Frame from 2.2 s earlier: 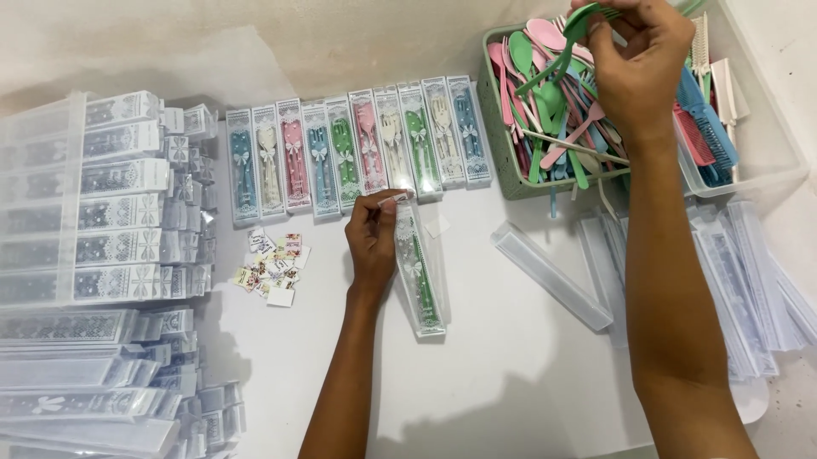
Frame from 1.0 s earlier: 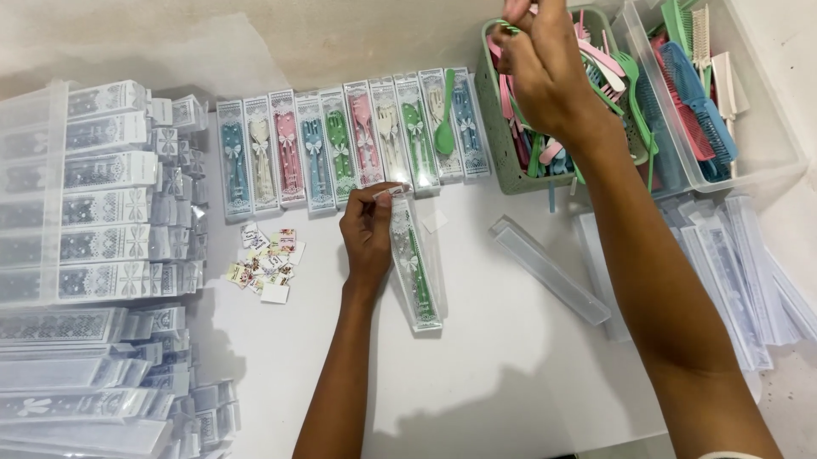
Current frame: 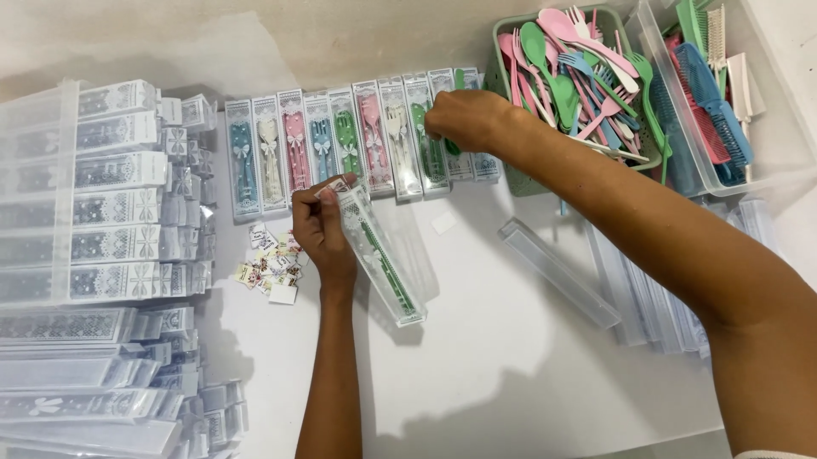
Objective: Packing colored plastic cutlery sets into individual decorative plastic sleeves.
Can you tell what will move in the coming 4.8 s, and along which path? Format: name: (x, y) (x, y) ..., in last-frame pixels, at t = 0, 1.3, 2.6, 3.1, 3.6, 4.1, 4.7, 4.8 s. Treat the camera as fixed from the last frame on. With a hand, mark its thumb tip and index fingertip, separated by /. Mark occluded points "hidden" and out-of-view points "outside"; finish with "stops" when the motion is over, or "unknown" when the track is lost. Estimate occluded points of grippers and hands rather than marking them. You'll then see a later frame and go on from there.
clear decorative sleeve with green chopsticks: (382, 255) (429, 224) (428, 219) (428, 221) (427, 224) (425, 223) (430, 214) (425, 216)
green plastic spoon: (454, 125) (444, 113) (455, 130) (439, 171) (427, 208) stops
green plastic fork: hidden (442, 118) (453, 134) (438, 171) (427, 208) stops
left hand: (327, 191)/(334, 198) (372, 155)/(379, 158) (436, 184)/(426, 176) (438, 184)/(421, 176) (436, 183)/(418, 173) (436, 181)/(421, 174) (422, 176)/(409, 171) (418, 177)/(404, 171)
right hand: (454, 139)/(442, 141) (447, 105)/(460, 80) (457, 127)/(469, 89) (460, 134)/(445, 125) (447, 151)/(441, 132) (442, 178)/(436, 176) (433, 187)/(428, 166) (431, 188)/(427, 160)

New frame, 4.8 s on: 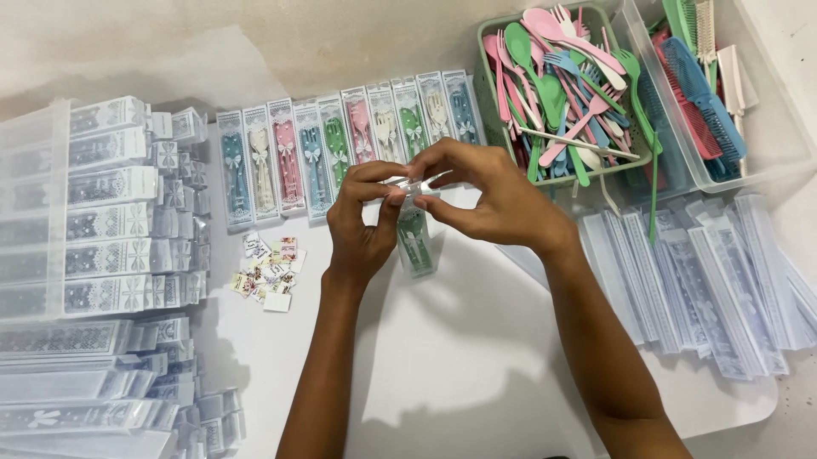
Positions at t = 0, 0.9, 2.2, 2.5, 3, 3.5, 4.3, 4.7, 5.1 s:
clear decorative sleeve with green chopsticks: (414, 232) (411, 223) (420, 218) (421, 217) (417, 240) (409, 260) (307, 180) (234, 152) (232, 140)
green plastic spoon: (412, 228) (411, 222) (420, 218) (422, 217) (417, 239) (411, 256) (305, 183) (234, 145) (231, 133)
green plastic fork: (412, 228) (411, 222) (420, 218) (422, 217) (417, 239) (411, 256) (305, 183) (234, 145) (231, 133)
left hand: (406, 192)/(391, 187) (387, 186)/(397, 170) (400, 188)/(394, 166) (402, 191)/(394, 175) (410, 185)/(408, 172) (426, 212)/(414, 180) (322, 208)/(305, 182) (255, 167)/(237, 151) (262, 153)/(236, 143)
right hand: (419, 204)/(413, 175) (418, 205)/(400, 172) (423, 196)/(425, 160) (422, 196)/(425, 159) (426, 183)/(425, 177) (432, 192)/(432, 191) (425, 216)/(424, 200) (424, 222)/(421, 216) (425, 222)/(423, 217)

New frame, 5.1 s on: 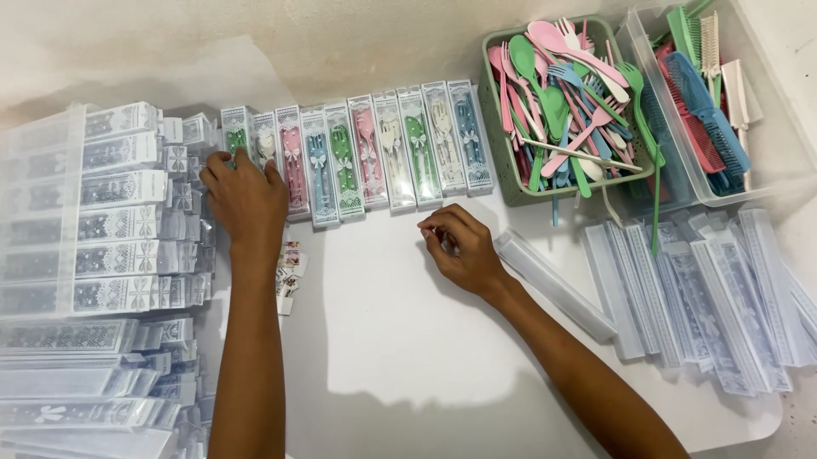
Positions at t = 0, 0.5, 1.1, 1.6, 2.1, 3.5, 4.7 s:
clear decorative sleeve with green chopsticks: (237, 153) (240, 170) stops
green plastic spoon: (237, 147) (240, 167) stops
green plastic fork: (237, 147) (240, 167) stops
empty clear decorative sleeve: (102, 124) hidden hidden (105, 117) (241, 41) (429, 246) (417, 261)
left hand: (267, 165)/(242, 156) (188, 78)/(177, 61) (151, 118)/(124, 107) (166, 108)/(147, 107) (242, 32)/(234, 32) (385, 214)/(382, 208) (404, 217)/(397, 210)
right hand: (425, 233)/(423, 228) (429, 231)/(426, 226) (428, 229)/(425, 225) (427, 232)/(424, 227) (423, 240)/(419, 233) (404, 229)/(401, 186) (415, 217)/(412, 205)

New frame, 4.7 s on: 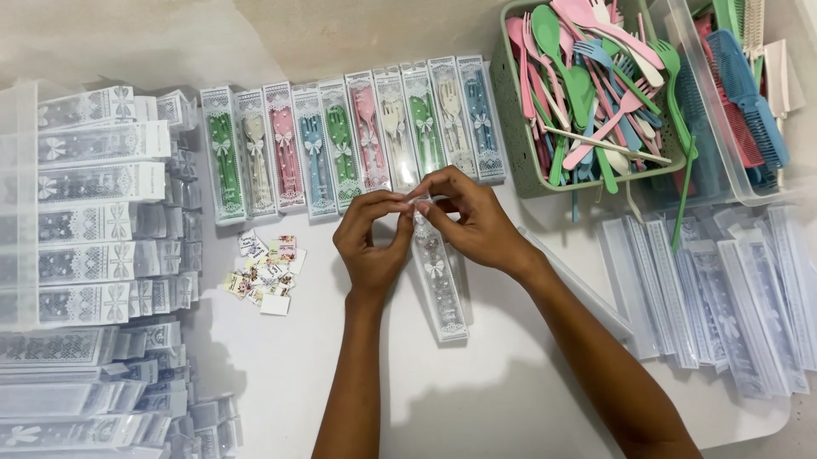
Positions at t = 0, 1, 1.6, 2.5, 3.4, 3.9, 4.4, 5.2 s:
empty clear decorative sleeve: (437, 273) (445, 276) (457, 274) (463, 275) (456, 278) (431, 280) stops
left hand: (411, 210)/(404, 203) (415, 219)/(408, 204) (421, 215)/(414, 210) (426, 216)/(418, 215) (424, 215)/(417, 212) (416, 209)/(407, 209) stops
right hand: (423, 210)/(419, 196) (433, 219)/(427, 220) (435, 216)/(431, 197) (442, 223)/(422, 186) (439, 227)/(426, 187) (433, 233)/(432, 188) (430, 236)/(425, 189) (441, 216)/(433, 203)

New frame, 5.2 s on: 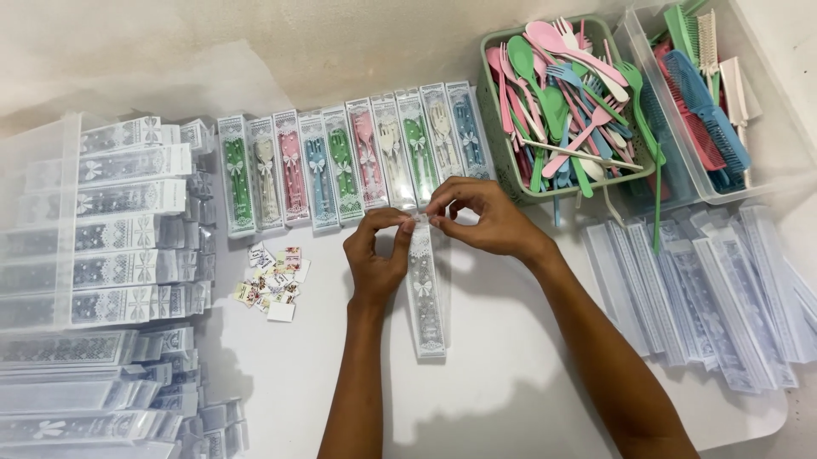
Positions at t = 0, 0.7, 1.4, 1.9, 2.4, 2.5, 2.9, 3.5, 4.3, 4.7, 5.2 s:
empty clear decorative sleeve: (425, 288) (422, 254) (405, 269) (401, 258) (405, 254) (400, 254) (402, 255) (399, 248) (410, 267) (409, 256) (427, 263)
left hand: (412, 222)/(404, 221) (397, 187)/(393, 188) (401, 198)/(397, 192) (382, 185)/(378, 185) (380, 186)/(374, 184) (380, 188)/(374, 185) (381, 189)/(375, 187) (370, 188)/(365, 186) (400, 196)/(395, 194) stops
right hand: (433, 224)/(425, 212) (432, 194)/(435, 187) (431, 204)/(429, 193) (417, 200)/(414, 186) (404, 204)/(402, 187) (407, 201)/(404, 185) (416, 198)/(411, 186) (399, 214)/(402, 189) (415, 207)/(413, 195) (421, 200)/(416, 191) (419, 196)/(416, 187)

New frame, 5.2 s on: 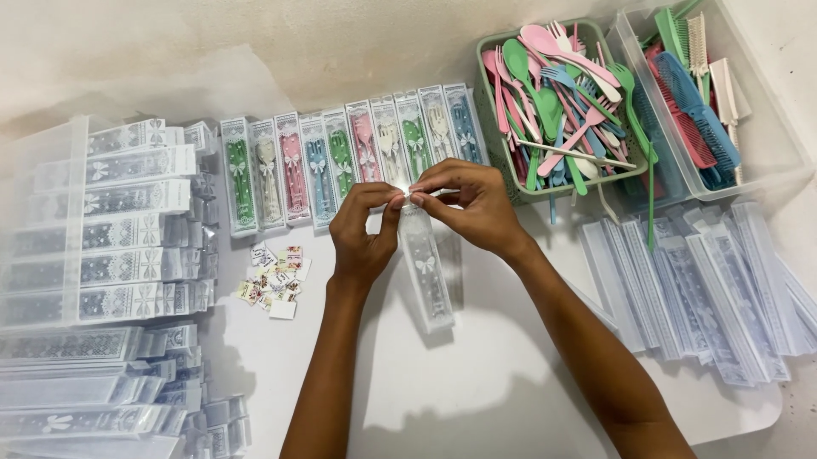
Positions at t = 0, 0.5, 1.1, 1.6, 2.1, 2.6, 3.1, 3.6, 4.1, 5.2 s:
empty clear decorative sleeve: (425, 265) (432, 265) (417, 275) (410, 279) (410, 272) (407, 266) (409, 269) (439, 279) (430, 262) (419, 270)
left hand: (403, 198)/(394, 196) (401, 196)/(396, 191) (396, 193)/(396, 189) (388, 189)/(393, 189) (400, 196)/(394, 191) (389, 196)/(385, 190) (401, 198)/(391, 192) (406, 204)/(406, 201) (398, 193)/(403, 184) (377, 215)/(380, 209)
right hand: (418, 199)/(415, 191) (420, 198)/(416, 188) (420, 198)/(418, 185) (416, 208)/(409, 173) (433, 211)/(413, 187) (421, 212)/(422, 199) (420, 216)/(417, 191) (424, 201)/(424, 192) (413, 191)/(417, 181) (568, 79)/(575, 61)

